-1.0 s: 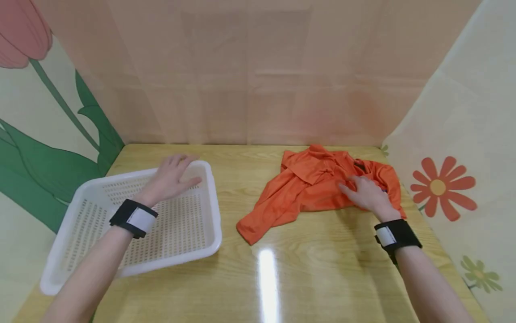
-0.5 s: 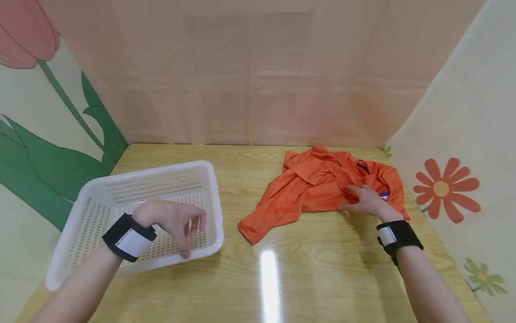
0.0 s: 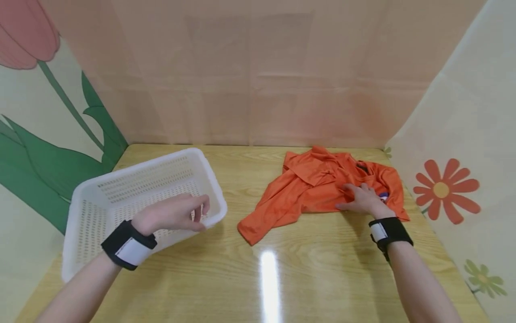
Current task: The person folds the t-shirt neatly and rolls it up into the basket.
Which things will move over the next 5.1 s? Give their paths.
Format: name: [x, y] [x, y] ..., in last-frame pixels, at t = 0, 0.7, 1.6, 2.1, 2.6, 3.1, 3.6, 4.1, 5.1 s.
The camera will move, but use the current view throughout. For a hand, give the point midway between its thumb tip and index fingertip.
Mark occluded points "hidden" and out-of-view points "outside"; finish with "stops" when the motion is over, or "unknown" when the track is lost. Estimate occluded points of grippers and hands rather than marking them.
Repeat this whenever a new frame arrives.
white plastic basket: [141, 206] [129, 192] [124, 183] stops
orange t-shirt: [322, 186] [322, 186] [322, 186] [322, 186] [322, 186] [313, 186] [301, 188] [304, 187] [297, 187]
left hand: [217, 224] [207, 187] [194, 179] [198, 171] [217, 165] [270, 197] [233, 163] [219, 145] [229, 183]
right hand: [353, 196] [353, 196] [353, 196] [352, 196] [352, 196] [340, 193] [374, 184] [390, 180] [393, 210]

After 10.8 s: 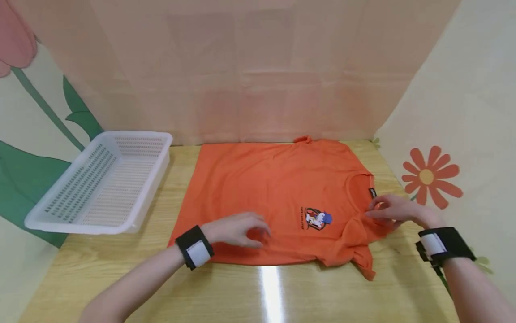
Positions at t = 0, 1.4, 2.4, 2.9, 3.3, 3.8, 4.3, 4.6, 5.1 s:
left hand: [280, 243] [377, 267] [284, 218] [234, 190] [227, 199] [223, 205] [232, 206] [224, 234] [197, 262]
right hand: [379, 213] [378, 206] [383, 205] [369, 192] [362, 202] [359, 203] [359, 200] [365, 214] [393, 248]

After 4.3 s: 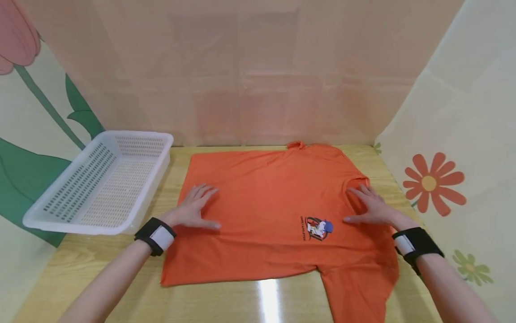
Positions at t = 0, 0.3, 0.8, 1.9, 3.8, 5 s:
left hand: [232, 209] [223, 236] [195, 265] [188, 279] [188, 265] [189, 224]
right hand: [360, 205] [366, 219] [394, 255] [406, 271] [406, 263] [403, 232]

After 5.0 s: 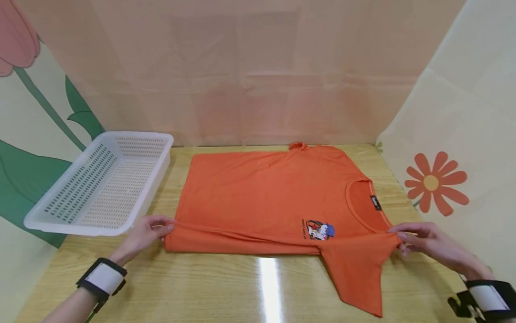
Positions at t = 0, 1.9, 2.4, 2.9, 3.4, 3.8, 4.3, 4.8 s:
orange t-shirt: [280, 205] [279, 197] stops
left hand: [189, 225] [194, 201] [217, 215] [226, 215] [276, 210] [312, 197] [321, 193] [305, 186]

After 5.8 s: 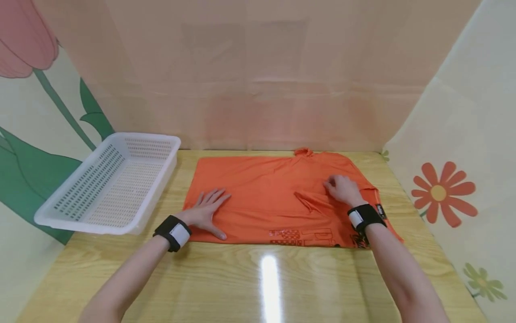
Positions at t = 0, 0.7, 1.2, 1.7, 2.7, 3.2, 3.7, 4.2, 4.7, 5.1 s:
orange t-shirt: [282, 200] [281, 199] [282, 199] [282, 202] [282, 206] [281, 215] [281, 219] stops
left hand: [242, 215] [236, 213] [222, 214] [217, 220] [221, 216] [217, 227] [216, 232] [220, 204] [212, 171] [209, 171]
right hand: [341, 183] [369, 190] [390, 223] [399, 232] [363, 223] [364, 236] [366, 240] [371, 218] [368, 187] [357, 181]

